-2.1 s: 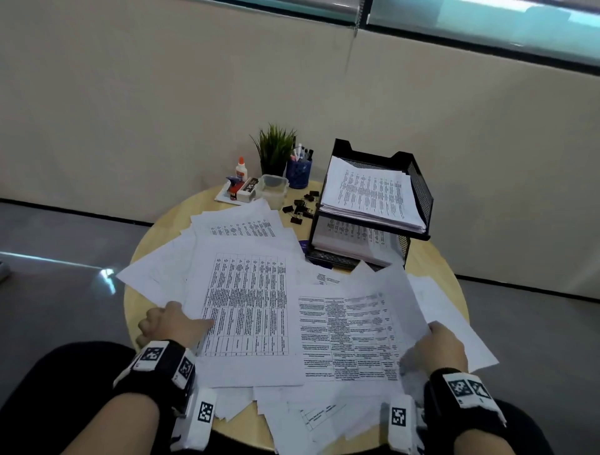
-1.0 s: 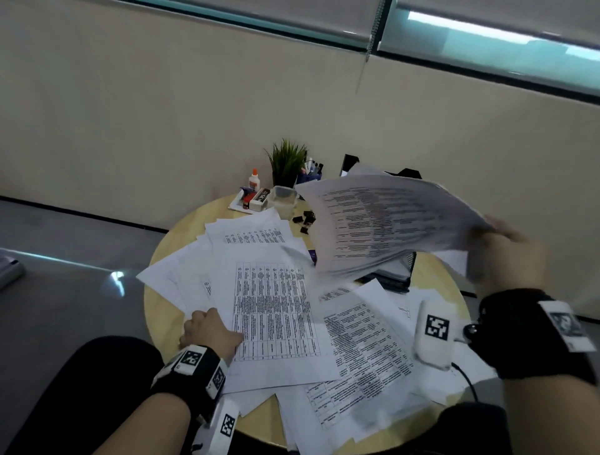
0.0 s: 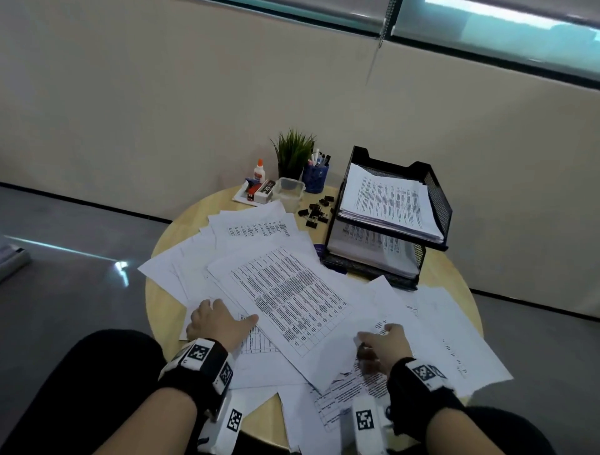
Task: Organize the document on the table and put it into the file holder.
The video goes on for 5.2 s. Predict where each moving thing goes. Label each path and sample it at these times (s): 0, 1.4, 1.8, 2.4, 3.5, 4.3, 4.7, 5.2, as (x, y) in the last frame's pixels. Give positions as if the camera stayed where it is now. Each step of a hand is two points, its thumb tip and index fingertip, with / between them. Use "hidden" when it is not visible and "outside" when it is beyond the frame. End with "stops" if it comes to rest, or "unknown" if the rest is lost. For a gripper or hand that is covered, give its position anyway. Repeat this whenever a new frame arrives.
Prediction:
thick stack of printed papers: (267, 314) (272, 310) (274, 307) (274, 307) (287, 301) (278, 294) (278, 293) (276, 285)
fanned bunch of printed sheets: (361, 375) (371, 366) (409, 335) (460, 162) hidden hidden hidden hidden
left hand: (254, 313)/(219, 302) (256, 326)/(236, 298) (253, 327)/(237, 299) (250, 330)/(243, 312) (240, 294)/(225, 306) (259, 288)/(250, 297) (262, 292)/(257, 283) (261, 292)/(252, 279)
right hand: (349, 335)/(375, 330) (423, 351)/(428, 344) (479, 305)/(475, 298) (549, 165)/(554, 174) (380, 297)/(406, 291) (329, 315)/(346, 293) (323, 317)/(331, 304) (327, 312)/(324, 311)

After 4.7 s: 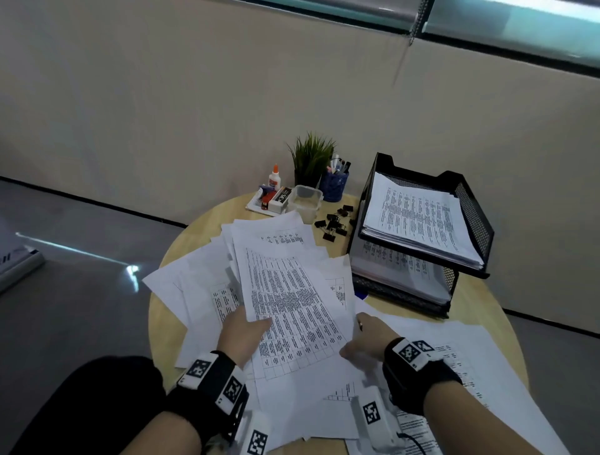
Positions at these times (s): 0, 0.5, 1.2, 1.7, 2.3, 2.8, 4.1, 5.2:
thick stack of printed papers: (292, 319) (291, 310) (286, 319) (289, 299) (314, 315) (320, 318) (310, 342) (310, 348)
thin bunch of printed table sheets: (469, 385) (469, 385) (469, 385) (469, 385) (469, 385) (469, 385) (486, 396) (470, 387)
left hand: (274, 318)/(269, 307) (273, 319)/(264, 302) (255, 325)/(250, 312) (250, 314)/(250, 294) (281, 330)/(273, 302) (294, 335)/(282, 308) (281, 363)/(278, 331) (272, 368)/(271, 343)
right hand: (342, 349)/(351, 332) (347, 343)/(344, 343) (374, 347)/(382, 336) (386, 330)/(394, 328) (413, 309)/(407, 297) (426, 292)/(420, 289) (402, 377)/(403, 377) (517, 390)/(514, 386)

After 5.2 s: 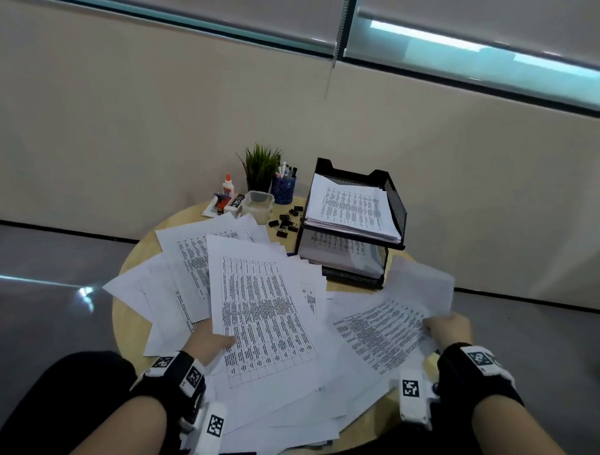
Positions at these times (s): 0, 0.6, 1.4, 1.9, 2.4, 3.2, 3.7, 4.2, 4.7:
thick stack of printed papers: (267, 324) (265, 325) (294, 349) (300, 331) (335, 226) (342, 252) (352, 251) (352, 250) (345, 259)
thin bunch of printed table sheets: (389, 328) (409, 270) (306, 354) hidden hidden hidden hidden hidden hidden
left hand: (234, 345)/(233, 326) (239, 342)/(231, 324) (245, 321)/(236, 316) (258, 326)/(252, 313) (287, 240)/(277, 225) (311, 234)/(291, 214) (319, 210)/(296, 193) (319, 213)/(305, 194) (306, 211)/(304, 198)
right hand: (429, 330)/(428, 328) (461, 216)/(461, 208) (347, 330)/(358, 329) (347, 322)/(363, 314) (366, 245)/(369, 238) (370, 255)/(374, 243) (389, 230)/(401, 215) (425, 172)/(429, 184) (384, 245)/(397, 226)

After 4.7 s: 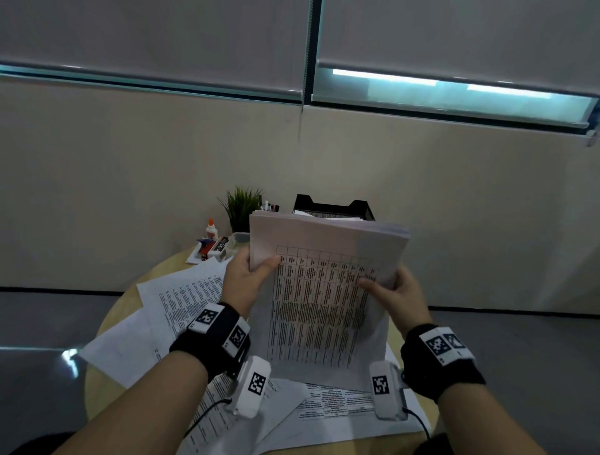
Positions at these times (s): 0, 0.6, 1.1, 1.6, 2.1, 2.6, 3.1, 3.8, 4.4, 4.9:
thick stack of printed papers: (321, 300) (317, 302) (315, 293) (310, 300) (312, 293) (304, 320) (284, 359) (280, 356) (277, 367) (257, 381)
single printed table sheet: hidden hidden hidden hidden hidden hidden hidden hidden (333, 292) (322, 306)
left hand: (276, 255)/(274, 243) (278, 286)/(269, 272) (272, 283)/(268, 272) (276, 293)/(269, 292) (277, 281)/(275, 283) (262, 285)/(264, 276) (254, 346)/(245, 328) (239, 338)/(235, 333) (229, 352)/(222, 346) (226, 348)/(214, 350)
right hand: (358, 282)/(370, 260) (356, 298)/(357, 288) (352, 295)/(355, 284) (370, 305)/(355, 287) (367, 312)/(362, 313) (359, 303)/(365, 304) (344, 315)/(343, 320) (344, 316)/(342, 324) (374, 266)/(365, 270) (379, 272)/(377, 276)

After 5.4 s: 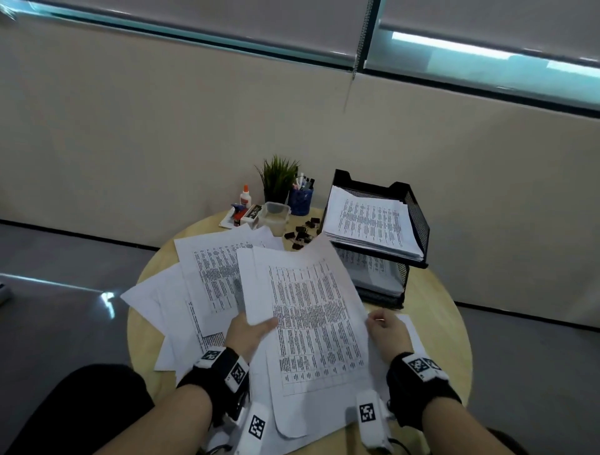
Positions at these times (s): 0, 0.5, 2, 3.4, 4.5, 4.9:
thick stack of printed papers: (309, 333) (321, 332) (376, 284) (386, 294) (358, 329) (378, 273)
left hand: (280, 319)/(270, 307) (306, 300)/(306, 284) (315, 270)/(308, 261) (320, 314)/(308, 309) (283, 360)/(303, 330) (310, 306)/(317, 285)
right hand: (369, 320)/(367, 322) (355, 315)/(356, 314) (380, 299)/(385, 278) (368, 316)/(374, 305) (365, 346)/(377, 342) (394, 337)/(383, 321)

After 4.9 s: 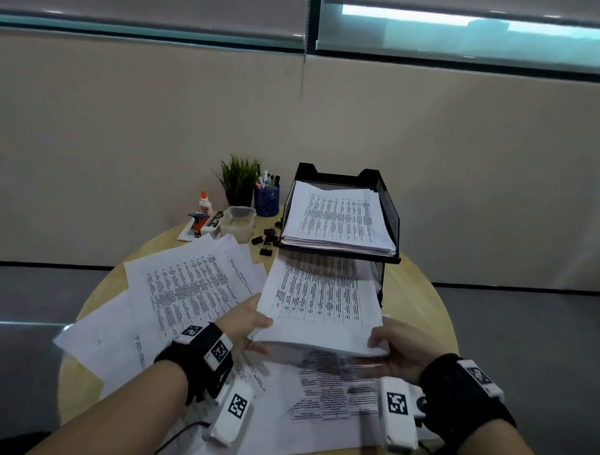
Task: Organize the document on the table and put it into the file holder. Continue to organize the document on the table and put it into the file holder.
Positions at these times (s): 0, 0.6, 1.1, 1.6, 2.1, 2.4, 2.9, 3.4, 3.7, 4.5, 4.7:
thick stack of printed papers: (321, 296) (337, 264) (334, 264) (316, 279) stops
printed text sheet: (342, 394) (342, 394) (342, 394) (342, 394) (352, 366) (353, 364) (358, 363) (358, 358) (363, 315) (296, 298) (279, 327)
loose pile of printed papers: (178, 310) (178, 310) (178, 310) (199, 331) (199, 346) (200, 346) (208, 352) (213, 350) (217, 347) (211, 362) (209, 364)
left hand: (273, 324)/(282, 298) (295, 269)/(295, 260) (292, 267)/(280, 262) (254, 363)/(237, 333) (250, 404)/(230, 344) (215, 364)/(202, 348) (162, 376)/(89, 363) (151, 381)/(90, 361) (147, 379)/(124, 377) (134, 375)/(92, 375) (131, 381)/(120, 379)
right hand: (368, 349)/(355, 332) (373, 285)/(369, 278) (362, 297)/(374, 308) (322, 406)/(324, 365) outside/(319, 357) (319, 443)/(320, 356) (341, 399)/(392, 362) (386, 372)/(394, 363) (397, 302)/(398, 301) (342, 314)/(343, 312) (318, 354)/(327, 345)

